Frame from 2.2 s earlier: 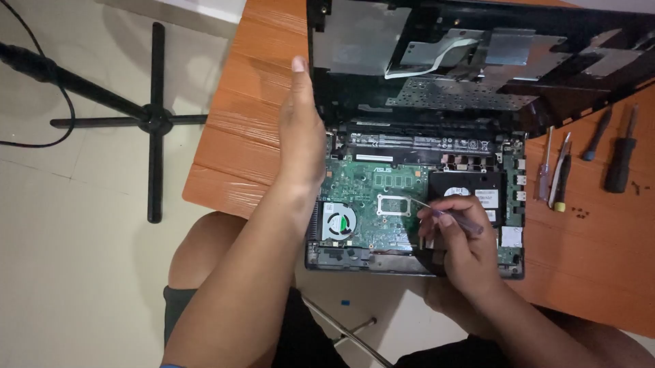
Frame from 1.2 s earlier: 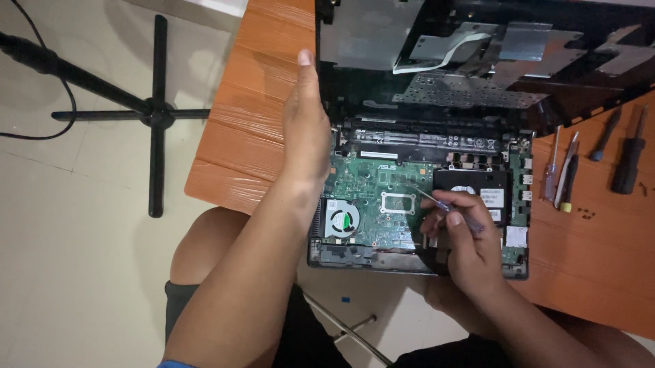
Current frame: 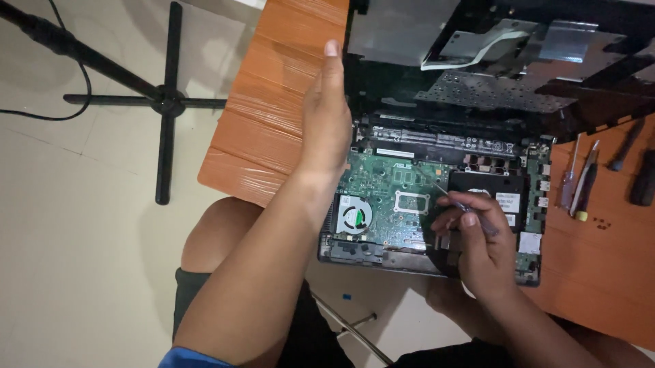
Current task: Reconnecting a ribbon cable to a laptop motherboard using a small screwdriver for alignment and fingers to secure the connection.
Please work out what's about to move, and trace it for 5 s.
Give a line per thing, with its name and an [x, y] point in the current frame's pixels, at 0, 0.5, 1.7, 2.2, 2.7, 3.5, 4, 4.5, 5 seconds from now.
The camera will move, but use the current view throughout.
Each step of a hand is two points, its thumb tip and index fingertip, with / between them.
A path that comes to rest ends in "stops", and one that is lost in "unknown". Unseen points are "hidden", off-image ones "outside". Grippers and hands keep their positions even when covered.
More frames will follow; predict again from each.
small screwdriver with translucent purple handle: [466, 209] [464, 211] [439, 217] [438, 217] [437, 214] [463, 209] [467, 208] [465, 205] [471, 207]
left hand: [332, 49]/[338, 43] [332, 46]/[347, 45] [327, 51]/[354, 44] [331, 45]/[350, 40] [332, 47]/[361, 38] [333, 46]/[345, 42] [333, 45]/[337, 48] [332, 45]/[337, 49] [347, 26]/[362, 48]
right hand: [467, 216]/[451, 198] [465, 217]/[449, 201] [442, 228]/[429, 203] [436, 226]/[424, 205] [444, 226]/[426, 201] [469, 219]/[446, 202] [473, 217]/[451, 202] [464, 215]/[448, 200] [478, 213]/[454, 202]

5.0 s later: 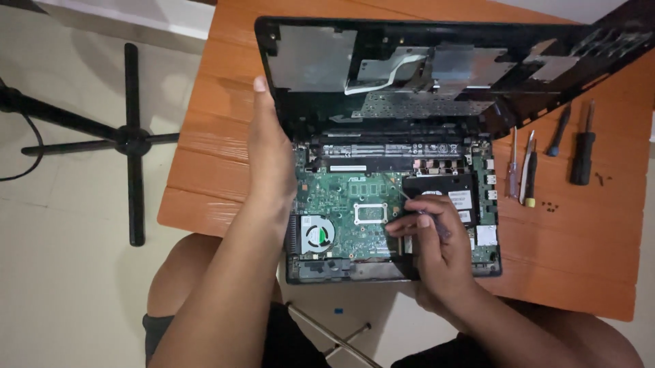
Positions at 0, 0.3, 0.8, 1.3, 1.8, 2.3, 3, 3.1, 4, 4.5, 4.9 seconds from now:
small screwdriver with translucent purple handle: [423, 211] [429, 212] [415, 215] [406, 216] [430, 210] [432, 208] [427, 203] [426, 203] [434, 203] [435, 202] [426, 204]
left hand: [257, 68]/[292, 78] [256, 70]/[290, 80] [256, 82]/[291, 72] [256, 83]/[281, 77] [258, 83]/[282, 78] [257, 82]/[280, 78] [258, 83]/[276, 79] [257, 84]/[276, 80] [256, 82]/[280, 80] [256, 83]/[281, 75] [257, 83]/[278, 79]
right hand: [429, 216]/[408, 207] [433, 220]/[421, 211] [415, 224]/[403, 215] [405, 224]/[393, 212] [456, 241]/[426, 214] [446, 236]/[425, 208] [425, 221]/[419, 192] [424, 222]/[419, 193] [432, 219]/[427, 193] [430, 218]/[429, 193] [424, 222]/[418, 193]

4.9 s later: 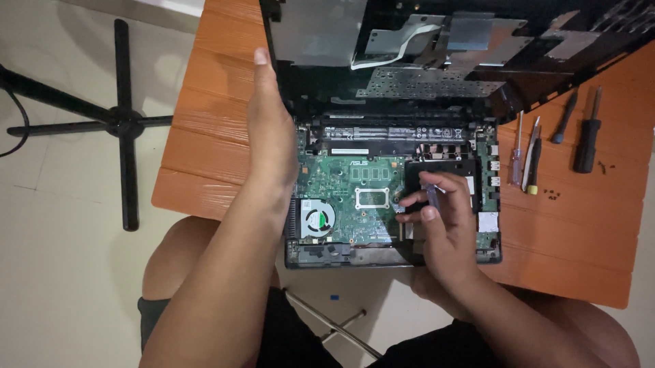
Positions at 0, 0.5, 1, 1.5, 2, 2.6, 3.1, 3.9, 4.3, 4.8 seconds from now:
small screwdriver with translucent purple handle: [430, 188] [430, 188] [431, 195] [428, 198] [428, 198] [407, 204] [401, 202] [394, 201] stops
right hand: [428, 206]/[422, 178] [428, 208]/[421, 179] [433, 216]/[423, 191] [432, 219]/[420, 194] [431, 220]/[420, 194] [419, 229]/[399, 198] [410, 225]/[394, 196] [407, 227]/[390, 196] stops

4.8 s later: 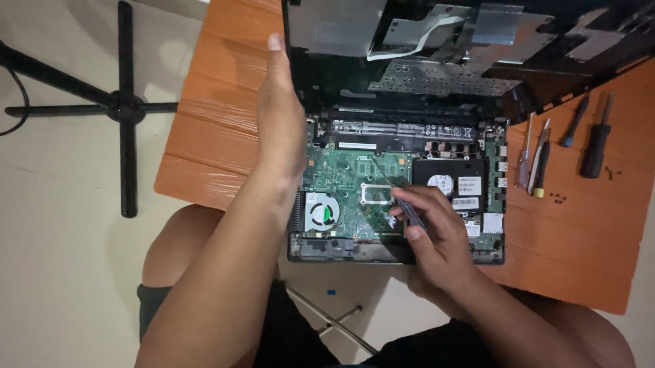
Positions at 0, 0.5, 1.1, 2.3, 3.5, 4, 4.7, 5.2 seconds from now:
small screwdriver with translucent purple handle: [398, 198] [421, 206] [430, 203] [430, 198] [437, 198] [430, 200] [424, 202] [426, 205]
black laptop keyboard top cover: [448, 43] [448, 44] [437, 58] stops
left hand: [272, 42]/[280, 41] [268, 45]/[290, 103] [270, 50]/[308, 49] [273, 47]/[288, 40] [273, 49]/[304, 42] [273, 47]/[317, 50] [274, 50]/[292, 45] [274, 50]/[293, 41]
right hand: [413, 225]/[396, 193] [448, 220]/[410, 204] [480, 200]/[426, 207] [476, 202]/[424, 200] [486, 203]/[429, 203] [471, 208]/[420, 202] [466, 209]/[416, 203] [464, 212]/[415, 207]

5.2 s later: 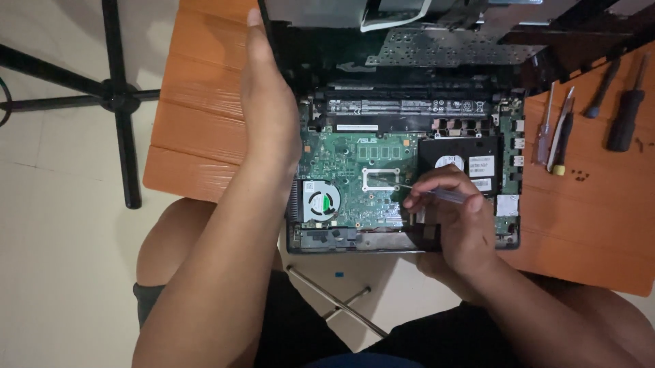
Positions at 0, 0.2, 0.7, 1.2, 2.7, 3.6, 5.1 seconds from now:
small screwdriver with translucent purple handle: [433, 192] [433, 193] [434, 195] [439, 194] [459, 186] [438, 194] [446, 193]
black laptop keyboard top cover: [446, 25] [446, 26] [445, 28] [447, 31] [445, 33] [442, 38] [440, 44]
left hand: [249, 24]/[277, 12] [248, 23]/[285, 11] [247, 22]/[278, 10] [249, 23]/[287, 10] [250, 25]/[295, 13] [251, 28]/[288, 24] [253, 30]/[282, 17]
right hand: [475, 201]/[421, 194] [475, 200]/[421, 196] [480, 199]/[423, 199] [490, 198]/[426, 198] [475, 179]/[457, 181] [435, 193]/[424, 192] [455, 186]/[442, 190]

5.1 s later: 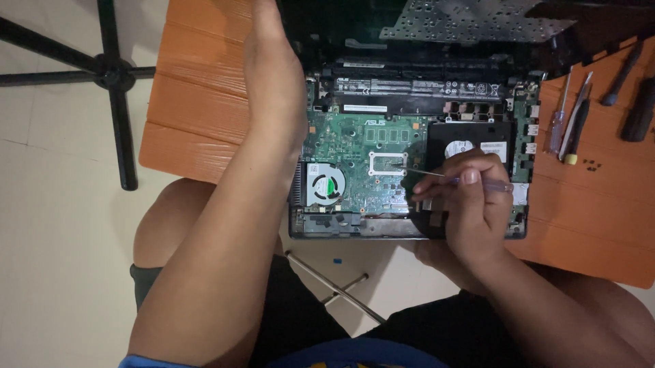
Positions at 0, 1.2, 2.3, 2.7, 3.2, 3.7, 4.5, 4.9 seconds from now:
small screwdriver with translucent purple handle: [457, 179] [455, 184] [494, 158] [489, 160] [483, 179] [481, 173] [479, 184] [474, 187]
left hand: outside outside [262, 2]/outside [263, 0]/outside outside outside [250, 1]/outside outside
right hand: [468, 172]/[453, 176] [463, 174]/[447, 178] [530, 143]/[492, 153] [514, 141]/[488, 154] [488, 172]/[457, 195] [498, 168]/[479, 165] [490, 185]/[469, 175] [478, 187]/[453, 192]

